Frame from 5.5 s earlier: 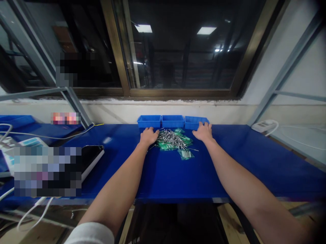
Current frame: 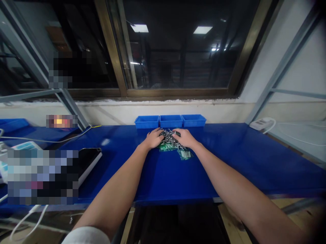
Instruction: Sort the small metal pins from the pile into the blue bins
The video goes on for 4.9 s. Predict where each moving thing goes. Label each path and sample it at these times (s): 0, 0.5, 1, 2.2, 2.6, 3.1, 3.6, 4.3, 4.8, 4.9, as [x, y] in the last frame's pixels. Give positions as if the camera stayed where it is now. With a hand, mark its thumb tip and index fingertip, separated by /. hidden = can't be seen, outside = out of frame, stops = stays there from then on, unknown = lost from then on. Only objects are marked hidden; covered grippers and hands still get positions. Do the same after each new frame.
small green packet: hidden hidden hidden [159, 133] [160, 131] [164, 125] [172, 127] [172, 129] [155, 122] [152, 118]
left hand: [163, 135]/[164, 130] [169, 144]/[167, 134] [171, 139]/[168, 134] [153, 134]/[153, 134] [156, 129]/[154, 127] [161, 121]/[159, 121] [170, 130]/[168, 128] [170, 129]/[165, 120] [153, 121]/[151, 119] [152, 120]/[149, 117]
right hand: [173, 135]/[172, 131] [173, 136]/[174, 132] [173, 136]/[174, 132] [176, 134]/[176, 133] [177, 133]/[176, 133] [175, 130]/[176, 125] [175, 130]/[175, 129] [175, 130]/[178, 133] [175, 128]/[175, 131] [174, 129]/[174, 132]

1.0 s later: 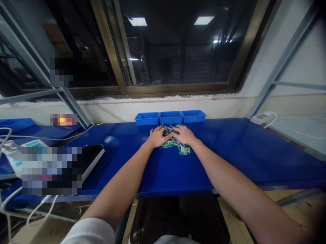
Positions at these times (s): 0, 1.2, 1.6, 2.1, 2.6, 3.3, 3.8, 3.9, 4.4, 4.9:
small green packet: hidden [158, 129] [159, 127] [163, 121] [171, 124] [171, 125] [155, 118] [151, 114] hidden hidden
left hand: [170, 135]/[167, 130] [153, 131]/[153, 131] [155, 126]/[154, 124] [159, 117]/[158, 117] [169, 126]/[167, 124] [169, 125]/[164, 117] [152, 118]/[151, 116] [151, 117]/[148, 114] [151, 128]/[149, 127] [153, 128]/[149, 124]
right hand: [173, 132]/[173, 128] [175, 130]/[175, 129] [176, 129]/[176, 129] [174, 126]/[175, 121] [174, 126]/[174, 125] [173, 126]/[177, 129] [174, 124]/[174, 127] [173, 125]/[173, 128] [174, 127]/[174, 129] [172, 122]/[171, 123]

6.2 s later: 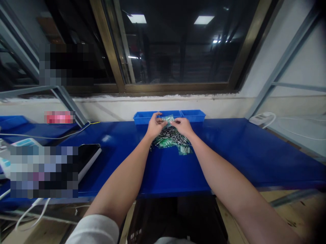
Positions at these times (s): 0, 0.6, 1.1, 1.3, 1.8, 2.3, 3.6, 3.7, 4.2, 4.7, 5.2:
small green packet: [169, 121] [157, 116] hidden hidden hidden hidden hidden hidden hidden hidden hidden
small green packet: hidden hidden hidden [159, 127] [160, 128] [159, 123] [142, 110] [143, 117] hidden hidden hidden
left hand: [168, 123]/[163, 115] [155, 116]/[153, 115] [151, 118]/[149, 114] [153, 126]/[152, 125] [159, 129]/[157, 129] [155, 121]/[156, 121] [142, 112]/[139, 110] [143, 113]/[138, 110] [165, 145]/[164, 125] [168, 134]/[167, 128] [173, 139]/[170, 131]
right hand: [170, 122]/[173, 126] [171, 123]/[172, 126] [172, 124]/[172, 126] [173, 125]/[173, 127] [174, 126]/[173, 128] [173, 126]/[173, 128] [176, 125]/[176, 125] [175, 125]/[177, 123] [173, 144]/[170, 125] [173, 132]/[173, 128] [174, 125]/[173, 125]

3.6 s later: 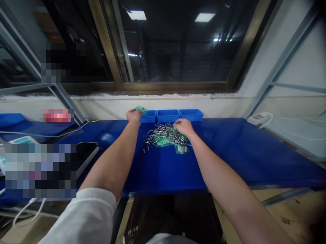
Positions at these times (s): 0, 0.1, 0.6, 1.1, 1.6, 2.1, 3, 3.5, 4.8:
pale green packet: [181, 148] [181, 148] [181, 148] [181, 148] [181, 148] [181, 148] [174, 145] [170, 143] [169, 145]
left hand: [141, 111]/[137, 109] [141, 112]/[136, 108] [162, 144]/[162, 124] [166, 133]/[165, 127] [170, 138]/[168, 130] [153, 117]/[153, 115] [164, 145]/[160, 127] [166, 130]/[159, 121] [148, 125]/[143, 123]
right hand: [174, 124]/[174, 124] [173, 124]/[175, 122] [170, 143]/[168, 124] [171, 131]/[171, 127] [171, 124]/[171, 124] [187, 107]/[181, 108] [164, 139]/[168, 125] [165, 138]/[172, 125] [186, 123]/[193, 122]

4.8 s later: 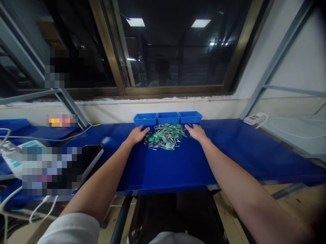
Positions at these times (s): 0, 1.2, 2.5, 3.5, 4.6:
small green packet: hidden hidden [164, 128] [168, 125] [147, 118]
left hand: [149, 128]/[145, 126] [161, 129]/[160, 129] [159, 130]/[159, 132] [164, 125]/[164, 124] [141, 117]/[144, 117]
right hand: [185, 125]/[192, 124] [174, 127]/[175, 131] [169, 127]/[170, 123] [167, 125]/[167, 122] [169, 127]/[168, 128]

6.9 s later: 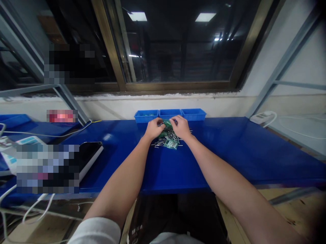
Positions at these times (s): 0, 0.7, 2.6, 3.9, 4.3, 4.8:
small green packet: [168, 124] [167, 123] [152, 111] hidden hidden hidden
left hand: [164, 126]/[165, 122] [167, 124]/[166, 121] [149, 114]/[149, 110] [164, 129]/[168, 127] stops
right hand: [171, 119]/[170, 122] [169, 123]/[172, 124] [170, 124]/[169, 124] [168, 129]/[170, 126] [168, 130]/[170, 125] [170, 127]/[168, 126]

